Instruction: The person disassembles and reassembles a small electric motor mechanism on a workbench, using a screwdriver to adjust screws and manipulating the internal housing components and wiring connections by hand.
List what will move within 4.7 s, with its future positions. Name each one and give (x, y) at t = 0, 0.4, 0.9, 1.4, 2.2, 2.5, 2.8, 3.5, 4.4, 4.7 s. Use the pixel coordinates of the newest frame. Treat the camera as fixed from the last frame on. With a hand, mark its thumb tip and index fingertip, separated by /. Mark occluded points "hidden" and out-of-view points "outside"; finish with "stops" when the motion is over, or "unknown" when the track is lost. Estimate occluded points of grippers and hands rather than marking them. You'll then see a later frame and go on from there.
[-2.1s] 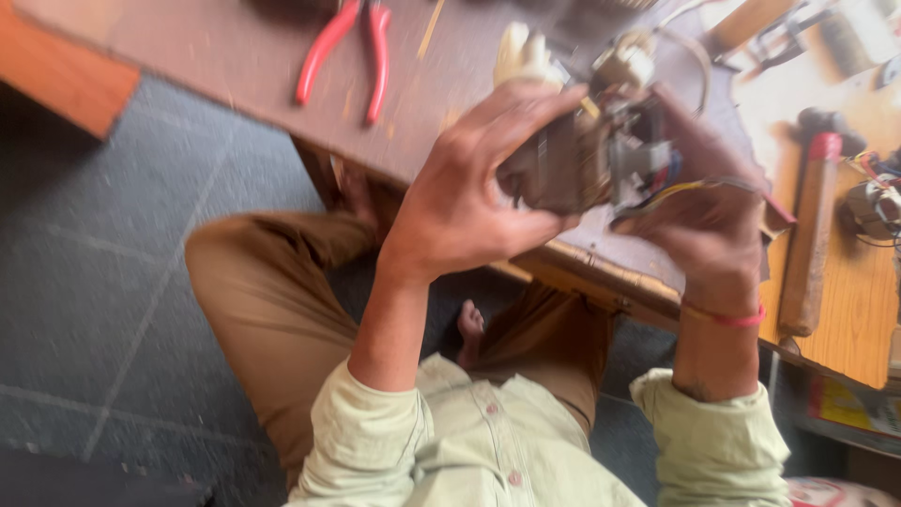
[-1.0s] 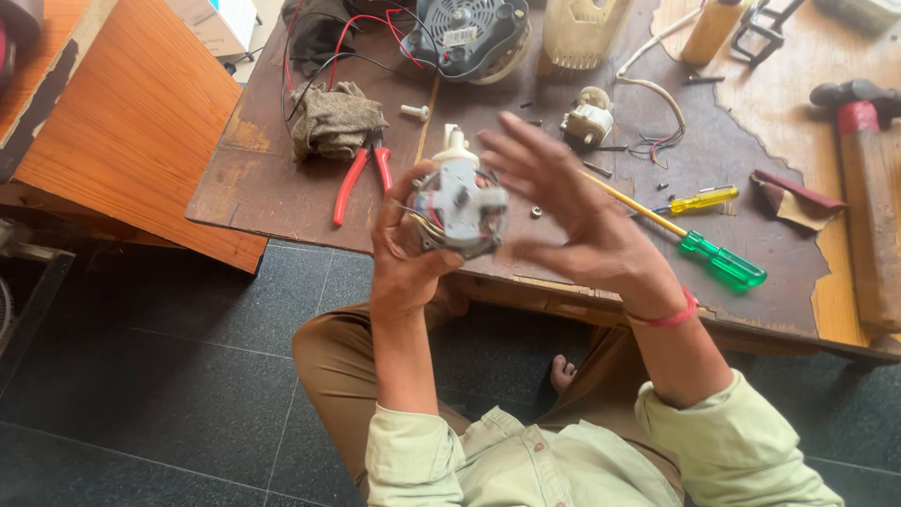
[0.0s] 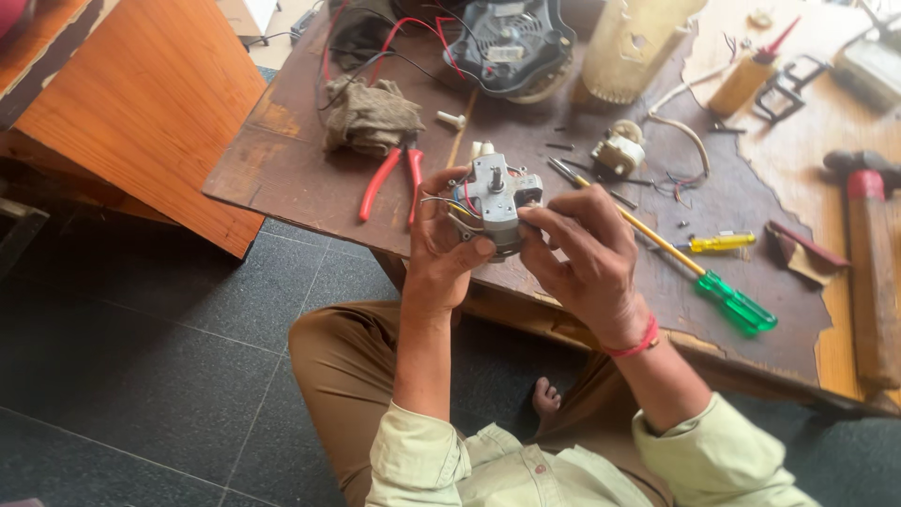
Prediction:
small metal electric motor with white plastic bracket and wires: (496, 204) (494, 210) (481, 205) (493, 230) (515, 236) (508, 223) (503, 219) (513, 211) (521, 196) (517, 201)
left hand: (495, 246)/(463, 167) (517, 260)/(482, 164) (495, 244)/(468, 166) (519, 287)/(485, 180) (554, 294)/(505, 181) (548, 274)/(500, 182) (545, 263)/(494, 177) (512, 244)/(486, 160) (504, 227)/(502, 215) (500, 224)/(503, 209)
right hand: (526, 228)/(527, 206) (529, 254)/(521, 229) (517, 240)/(512, 223) (526, 277)/(519, 245) (553, 285)/(550, 251) (539, 276)/(549, 234) (544, 251)/(544, 217) (552, 235)/(550, 205) (554, 219)/(553, 195) (549, 223)/(545, 203)

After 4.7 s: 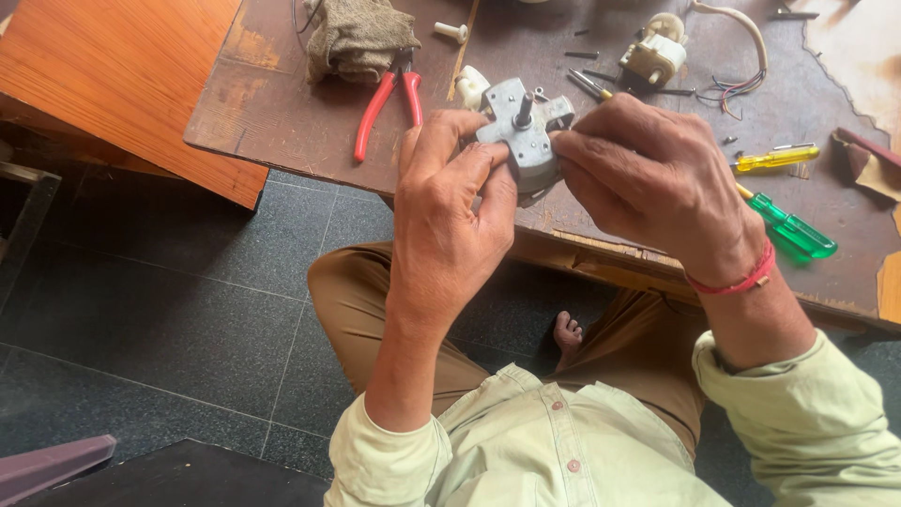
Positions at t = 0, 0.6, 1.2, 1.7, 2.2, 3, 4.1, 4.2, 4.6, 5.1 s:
small metal electric motor with white plastic bracket and wires: (521, 138) (513, 136) (508, 143) (497, 142) (503, 139) (483, 125) (453, 50) (460, 51) (486, 59) (522, 106)
left hand: (503, 167)/(505, 149) (567, 177)/(502, 97) (562, 180)/(501, 106) (541, 186)/(487, 114) (548, 189)/(493, 117) (504, 151)/(465, 102) (371, 4)/outside outside (424, 34)/outside (518, 147)/(499, 33)
right hand: (562, 161)/(555, 137) (546, 185)/(547, 143) (572, 139)/(567, 139) (573, 132)/(583, 126) (602, 160)/(595, 127) (459, 215)/(525, 85) (525, 122)/(538, 47) (528, 119)/(577, 50) (472, 161)/(552, 43) (541, 195)/(550, 75)

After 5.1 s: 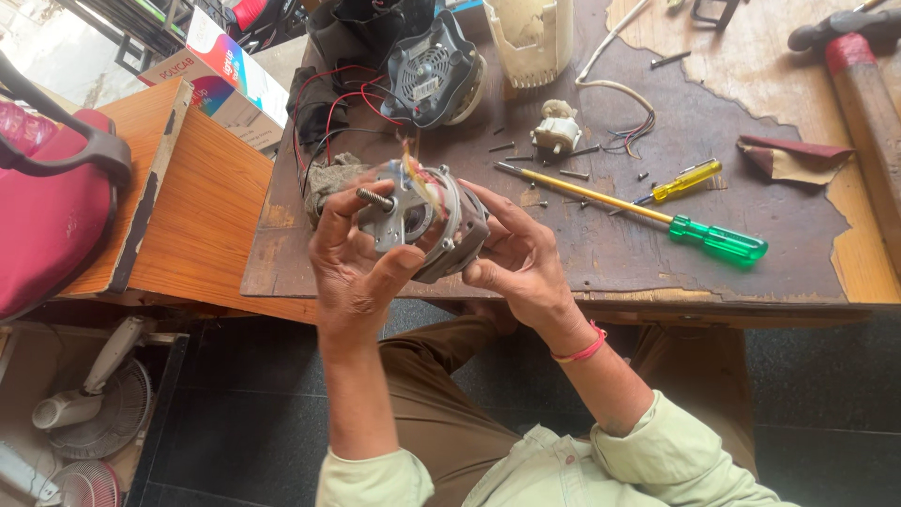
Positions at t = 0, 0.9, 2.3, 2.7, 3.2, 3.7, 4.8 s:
small metal electric motor with white plastic bracket and wires: (428, 223) (438, 236) (432, 235) (447, 199) (345, 238) (340, 251) (340, 231)
left hand: (416, 257)/(388, 190) (472, 300)/(412, 190) (433, 281)/(448, 197) (462, 310)/(325, 182) (381, 276)/(311, 199) (367, 291)/(315, 210) (403, 287)/(285, 199)
right hand: (466, 277)/(463, 185) (464, 291)/(479, 198) (468, 229)/(457, 190) (490, 227)/(479, 177) (429, 270)/(410, 225) (437, 205)/(439, 146) (436, 245)/(420, 229)

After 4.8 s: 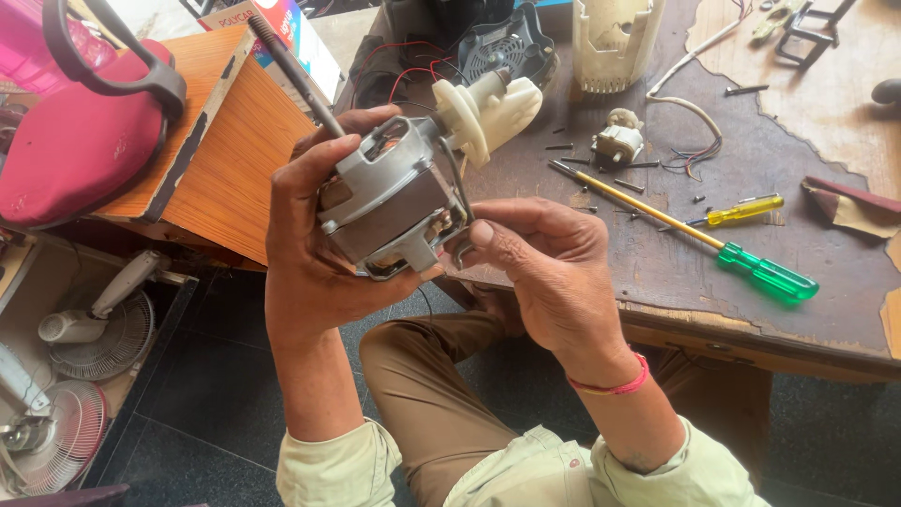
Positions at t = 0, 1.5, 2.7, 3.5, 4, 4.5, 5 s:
small metal electric motor with white plastic bracket and wires: (394, 200) (392, 227) (395, 242) (397, 248) (379, 253) (380, 249) (333, 213)
left hand: (445, 269)/(353, 154) (344, 235)/(376, 188) (384, 273)/(375, 206) (385, 283)/(373, 211) (358, 298)/(356, 210) (356, 296)/(353, 212) (317, 265)/(294, 166)
right hand: (485, 232)/(471, 213) (458, 237)/(453, 234) (484, 263)/(481, 252) (495, 277)/(482, 260) (484, 207)/(504, 154) (498, 204)/(502, 162) (451, 226)/(476, 120)

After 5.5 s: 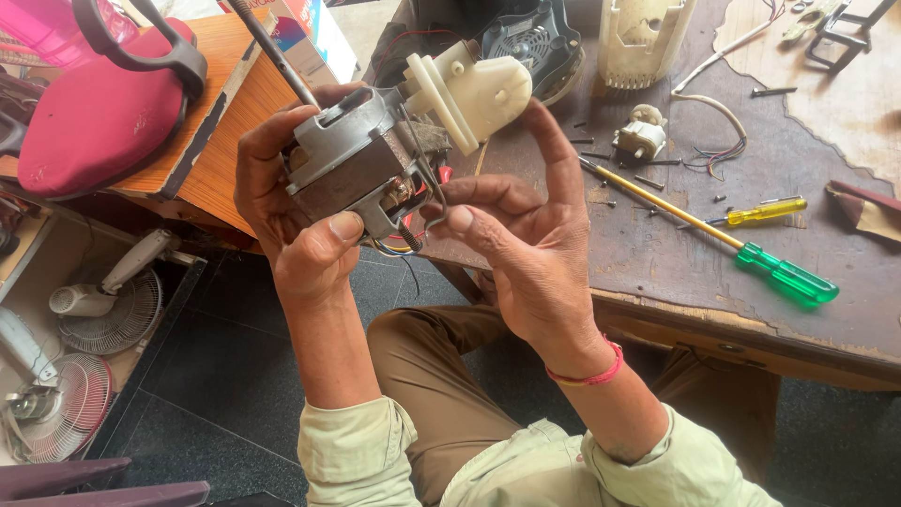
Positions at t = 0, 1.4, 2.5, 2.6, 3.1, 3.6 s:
small metal electric motor with white plastic bracket and wires: (358, 166) (387, 216) (445, 243) (439, 248) (434, 256) (445, 227)
left hand: (350, 218)/(314, 119) (377, 254)/(353, 176) (401, 229)/(441, 213) (392, 228)/(436, 215) (385, 237)/(433, 231) (438, 217)/(413, 199)
right hand: (463, 218)/(527, 104) (466, 257)/(460, 222) (469, 216)/(440, 212) (467, 224)/(439, 212) (489, 230)/(476, 215) (530, 223)/(515, 204)

